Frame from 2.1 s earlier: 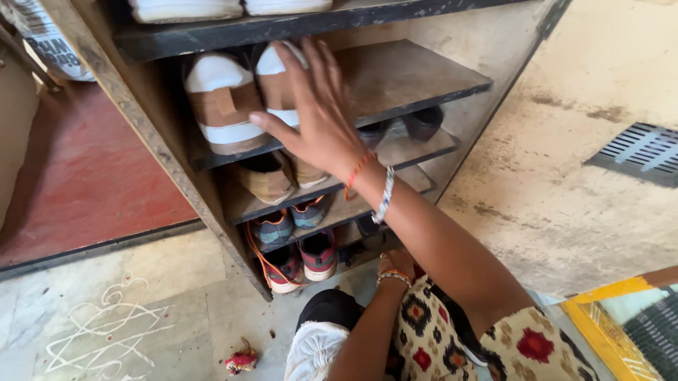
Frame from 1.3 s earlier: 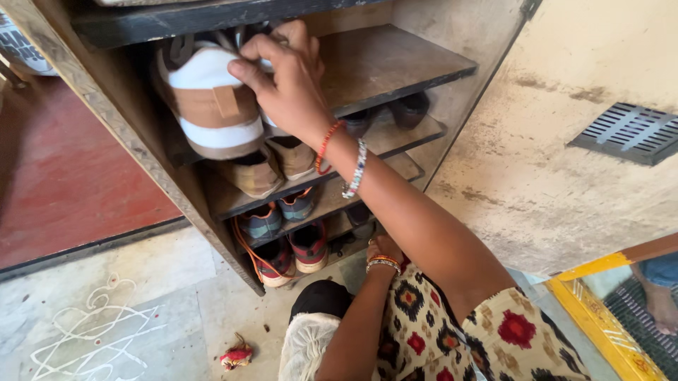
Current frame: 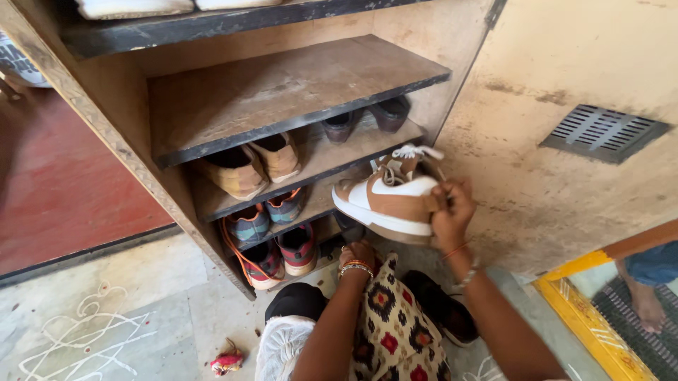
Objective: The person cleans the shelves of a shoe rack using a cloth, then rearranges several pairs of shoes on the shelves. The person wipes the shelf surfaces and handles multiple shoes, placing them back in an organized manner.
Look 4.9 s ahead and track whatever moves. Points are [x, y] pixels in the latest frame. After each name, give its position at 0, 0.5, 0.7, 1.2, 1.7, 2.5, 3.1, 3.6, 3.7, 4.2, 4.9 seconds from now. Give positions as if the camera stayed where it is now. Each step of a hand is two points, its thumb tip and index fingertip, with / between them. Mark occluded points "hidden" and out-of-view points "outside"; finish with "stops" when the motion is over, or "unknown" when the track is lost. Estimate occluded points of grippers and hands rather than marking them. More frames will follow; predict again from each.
pair of brown and white sneakers: [392, 198] [355, 191] [349, 190] [335, 178] stops
pink and yellow floral cloth: hidden hidden hidden [351, 191] [260, 116] [254, 112] [312, 103] [288, 117] [282, 111] [270, 104] [282, 106]
left hand: [369, 254]/[364, 251] [364, 254]/[357, 248] [368, 254]/[354, 246] [336, 204]/[339, 182] [233, 134]/[216, 128] [230, 112]/[231, 112] [310, 126]/[298, 117] [255, 103]/[267, 98] [247, 93]/[256, 81] [251, 137]/[247, 111] [277, 98]/[269, 87]
right hand: [435, 188]/[437, 192] [383, 181]/[385, 181] [365, 173]/[369, 166] [369, 184]/[369, 162] [244, 130]/[206, 103] [252, 115]/[247, 110] [303, 105]/[301, 97] [319, 125]/[298, 102] [301, 97]/[285, 80] [302, 109]/[282, 91] [317, 86]/[313, 81]

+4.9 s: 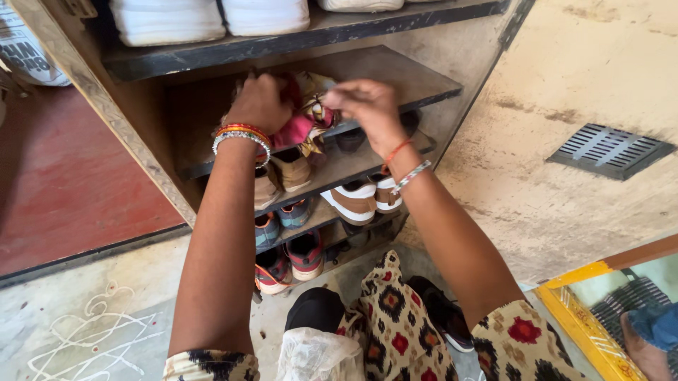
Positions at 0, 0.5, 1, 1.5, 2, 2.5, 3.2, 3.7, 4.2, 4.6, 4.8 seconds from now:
pink and yellow floral cloth: [298, 112] [251, 96] [213, 96] [282, 93] [219, 99] [195, 98] [267, 90] [204, 114] [237, 108] [309, 99] [297, 104]
left hand: [293, 104]/[285, 92] [250, 126]/[246, 124] [223, 124]/[218, 118] [283, 112]/[274, 91] [233, 125]/[224, 117] [216, 126]/[208, 119] [275, 117]/[267, 93] [218, 135]/[207, 136] [251, 133]/[239, 123] [327, 114]/[310, 92] [305, 122]/[288, 95]
right hand: [336, 95]/[331, 89] [264, 132]/[260, 125] [236, 132]/[232, 122] [300, 125]/[300, 119] [239, 135]/[228, 117] [226, 141]/[214, 132] [293, 123]/[295, 119] [227, 123]/[221, 120] [254, 115]/[241, 111] [329, 102]/[316, 91] [309, 109]/[292, 95]

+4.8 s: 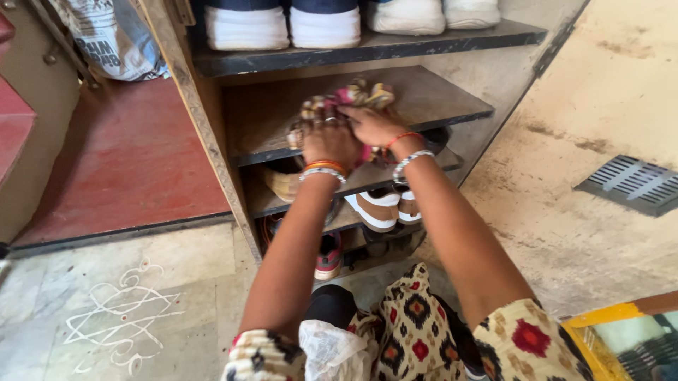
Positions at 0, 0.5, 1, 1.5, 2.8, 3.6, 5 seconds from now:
pink and yellow floral cloth: [341, 114] [277, 124] [360, 103] [377, 107] [401, 108] [331, 117] [366, 110]
left hand: [348, 131]/[334, 106] [300, 157]/[267, 119] [383, 134]/[351, 95] [383, 144]/[365, 103] [412, 125]/[395, 97] [337, 139]/[320, 112] [372, 133]/[355, 104]
right hand: [352, 120]/[337, 106] [287, 137]/[278, 123] [370, 114]/[355, 97] [384, 122]/[376, 105] [409, 121]/[401, 103] [339, 134]/[331, 118] [373, 130]/[364, 112]

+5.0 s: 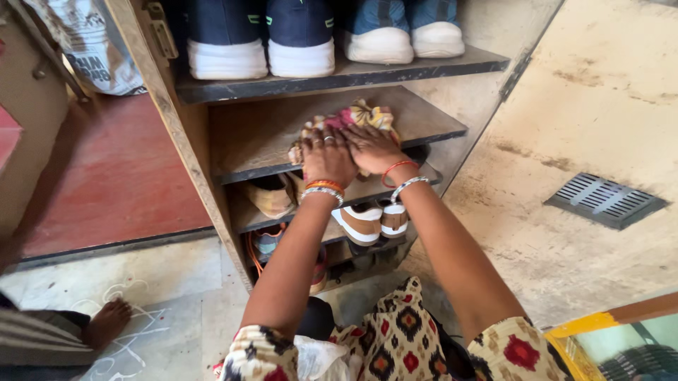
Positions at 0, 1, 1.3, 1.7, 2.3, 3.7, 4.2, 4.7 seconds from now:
pink and yellow floral cloth: [344, 129] [399, 124] [400, 124] [345, 130] [369, 122] [372, 137] [384, 114] [410, 118]
left hand: [349, 152]/[332, 124] [405, 138]/[394, 116] [403, 141]/[392, 118] [353, 157]/[335, 126] [381, 141]/[365, 113] [376, 157]/[363, 132] [395, 125]/[374, 102] [414, 146]/[407, 111]
right hand: [352, 148]/[344, 130] [406, 134]/[396, 117] [408, 141]/[402, 125] [355, 148]/[347, 131] [380, 128]/[366, 116] [380, 152]/[373, 136] [387, 117]/[377, 107] [413, 125]/[407, 116]

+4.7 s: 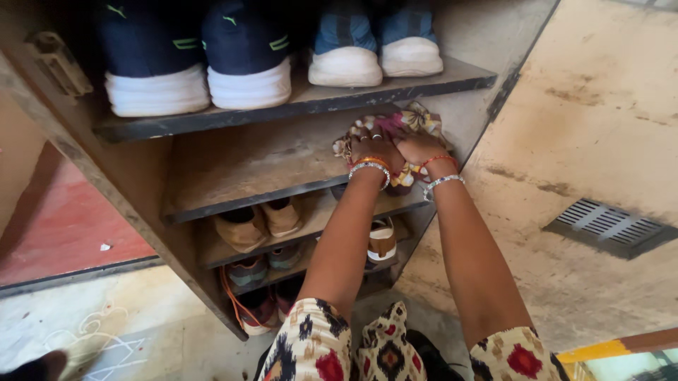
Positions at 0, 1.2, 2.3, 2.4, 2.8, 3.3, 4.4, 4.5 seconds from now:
pink and yellow floral cloth: [392, 138] [381, 150] [395, 149] [389, 150] [378, 150] [393, 144] [385, 152] [381, 150]
left hand: [395, 170]/[387, 131] [397, 166]/[384, 133] [406, 167]/[401, 137] [393, 175]/[392, 141] [399, 182]/[371, 135] [416, 175]/[393, 122] [399, 190]/[385, 140] [403, 182]/[382, 139]
right hand: [396, 144]/[391, 134] [387, 141]/[390, 128] [402, 144]/[412, 135] [396, 148]/[404, 139] [383, 143]/[383, 130] [398, 132]/[398, 122] [387, 143]/[395, 133] [387, 141]/[392, 131]

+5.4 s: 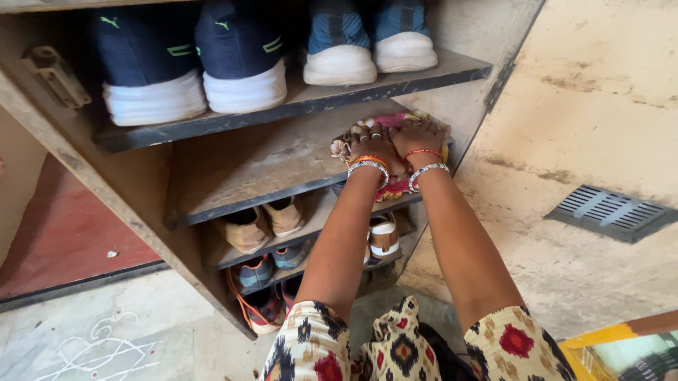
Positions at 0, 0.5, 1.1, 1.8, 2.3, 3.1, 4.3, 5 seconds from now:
pink and yellow floral cloth: [392, 144] [392, 149] [394, 156] [394, 155] [367, 163] [372, 162] [322, 167] [318, 174]
left hand: [407, 174]/[390, 124] [397, 181]/[388, 132] [399, 175]/[387, 133] [404, 172]/[384, 128] [370, 175]/[360, 142] [376, 182]/[361, 134] [344, 189]/[315, 134] [340, 194]/[313, 139]
right hand: [393, 130]/[410, 120] [395, 136]/[411, 135] [398, 138]/[402, 122] [398, 137]/[402, 121] [374, 164]/[372, 138] [382, 154]/[381, 135] [328, 149]/[334, 127] [327, 157]/[332, 135]

